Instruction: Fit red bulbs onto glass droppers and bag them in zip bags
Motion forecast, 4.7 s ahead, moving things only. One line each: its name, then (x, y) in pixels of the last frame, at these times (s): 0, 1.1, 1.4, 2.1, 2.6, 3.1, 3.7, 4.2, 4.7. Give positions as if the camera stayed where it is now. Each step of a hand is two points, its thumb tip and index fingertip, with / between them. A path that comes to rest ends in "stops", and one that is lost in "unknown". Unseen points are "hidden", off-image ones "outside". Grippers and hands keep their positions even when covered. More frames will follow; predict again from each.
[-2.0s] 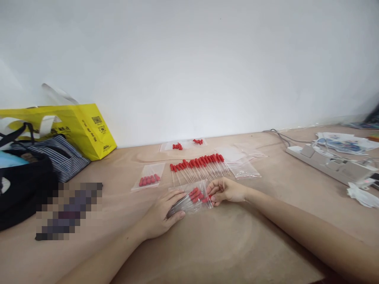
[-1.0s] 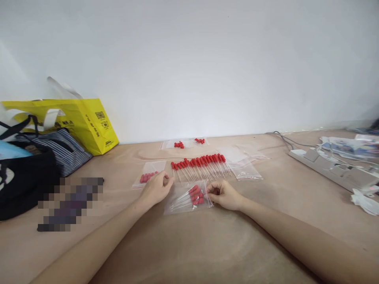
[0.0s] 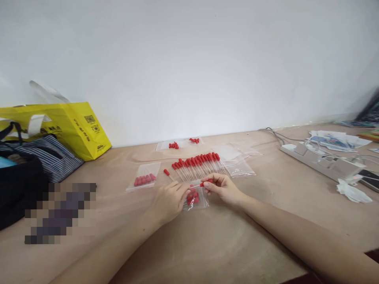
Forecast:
clear zip bag: (189, 198) (186, 196) (184, 197) (182, 197) (182, 199) (184, 197) (181, 196) (174, 196) (174, 183)
glass dropper with red bulb: (197, 186) (214, 189) (201, 199) (186, 202) hidden hidden hidden hidden hidden
left hand: (187, 191)/(188, 192) (175, 209)/(180, 191) (176, 208)/(181, 192) (176, 209)/(179, 191) (175, 209)/(179, 191) (177, 194)/(182, 185) (179, 206)/(186, 199) (181, 218)/(183, 197) (171, 192)/(177, 185)
right hand: (205, 183)/(203, 181) (220, 185)/(222, 182) (207, 201)/(207, 195) (197, 201)/(200, 198) (195, 208)/(197, 202) (199, 226)/(191, 213) (209, 194)/(200, 187) (197, 200)/(186, 196) (189, 188)/(181, 187)

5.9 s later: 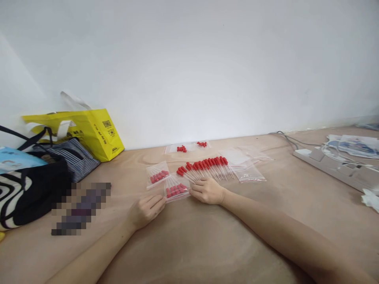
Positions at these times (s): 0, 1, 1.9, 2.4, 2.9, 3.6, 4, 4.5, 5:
clear zip bag: (176, 188) (177, 186) (177, 187) (161, 206) (161, 170) stops
clear zip bag: hidden hidden hidden hidden hidden (247, 168) (246, 164) (181, 202) (181, 201)
left hand: (163, 203)/(167, 203) (174, 198)/(175, 198) (178, 187)/(167, 184) (164, 202)/(160, 199) (162, 167)/(158, 166) (158, 178)/(160, 169) (167, 180)/(170, 172) (177, 205)/(182, 181) (190, 225)/(187, 188)
right hand: (191, 193)/(193, 194) (190, 193)/(193, 196) (184, 174)/(187, 176) (186, 180)/(189, 179) (183, 178)/(190, 180) (244, 163)/(238, 162) (243, 150)/(240, 150) (199, 197)/(197, 200) (195, 201)/(197, 199)

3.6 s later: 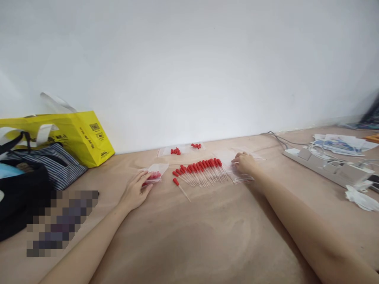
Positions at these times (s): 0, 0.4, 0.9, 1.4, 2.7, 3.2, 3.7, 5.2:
clear zip bag: (242, 170) (240, 166) (176, 208) (175, 207) (177, 210) (179, 212) (181, 210) (194, 212)
glass dropper with red bulb: (181, 189) (181, 189) (181, 189) (181, 189) (181, 189) (178, 182) (209, 175) (189, 213)
left hand: (151, 184)/(153, 174) (160, 186)/(164, 177) (171, 212)/(176, 187) (185, 232)/(182, 193) (176, 223)/(176, 193) (176, 226)/(177, 197) (181, 223)/(180, 194) (182, 230)/(185, 202)
right hand: (238, 164)/(232, 164) (237, 152)/(234, 152) (193, 203)/(192, 206) (189, 206)/(192, 204) (194, 221)/(197, 222) (176, 184)/(177, 178) (211, 160)/(209, 157) (205, 177)/(207, 180)

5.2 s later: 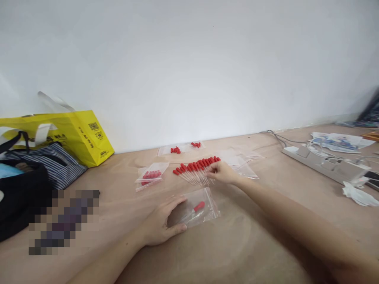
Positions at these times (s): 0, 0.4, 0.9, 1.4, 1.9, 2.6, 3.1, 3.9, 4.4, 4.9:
glass dropper with red bulb: (181, 176) (183, 170) (209, 166) (217, 192) (205, 207) (192, 211) stops
glass dropper with red bulb: hidden hidden (180, 178) (180, 178) (180, 178) (180, 178) (193, 182) (219, 190) (204, 207) (195, 212)
right hand: (205, 175)/(206, 178) (179, 166)/(184, 164) (212, 149)/(213, 150) (222, 174)/(225, 177) (212, 203)/(213, 199) (204, 185)/(205, 185) (171, 175)/(171, 173) (224, 173)/(226, 179) (213, 206)/(210, 201) (206, 208)/(209, 202)

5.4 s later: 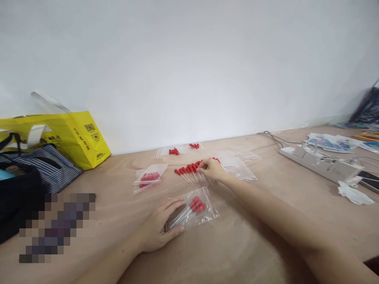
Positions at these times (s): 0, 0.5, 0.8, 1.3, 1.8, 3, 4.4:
glass dropper with red bulb: (182, 177) (180, 172) (188, 165) (221, 191) (207, 205) (190, 216) hidden
glass dropper with red bulb: (186, 177) (186, 177) (186, 177) (186, 177) (186, 177) (186, 177) (206, 204)
right hand: (199, 170)/(200, 171) (174, 173)/(175, 171) (185, 154)/(185, 157) (226, 171)/(229, 175) (215, 201)/(215, 198) (181, 183)/(180, 179) (213, 202)/(215, 198)

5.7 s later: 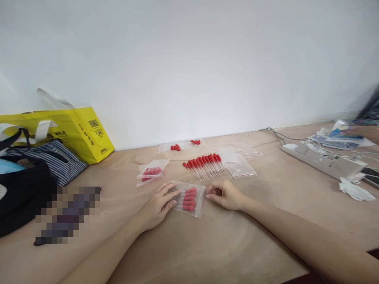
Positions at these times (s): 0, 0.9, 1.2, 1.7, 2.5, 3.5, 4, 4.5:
clear zip bag: (187, 198) (180, 188) (180, 189) (180, 183) (180, 182) (179, 181) (178, 183) (169, 171)
left hand: (174, 199)/(181, 191) (168, 190)/(177, 189) (179, 211)/(181, 203) (168, 196)/(172, 198) (172, 195)/(174, 196) (177, 192)/(180, 192) (167, 185)/(165, 180) (170, 176)/(166, 172)
right hand: (208, 198)/(209, 198) (198, 185)/(198, 186) (199, 188)/(199, 188) (196, 187)/(198, 190) (194, 187)/(198, 189) (188, 189)/(190, 190) (191, 189)/(191, 192) (198, 193)/(194, 191)

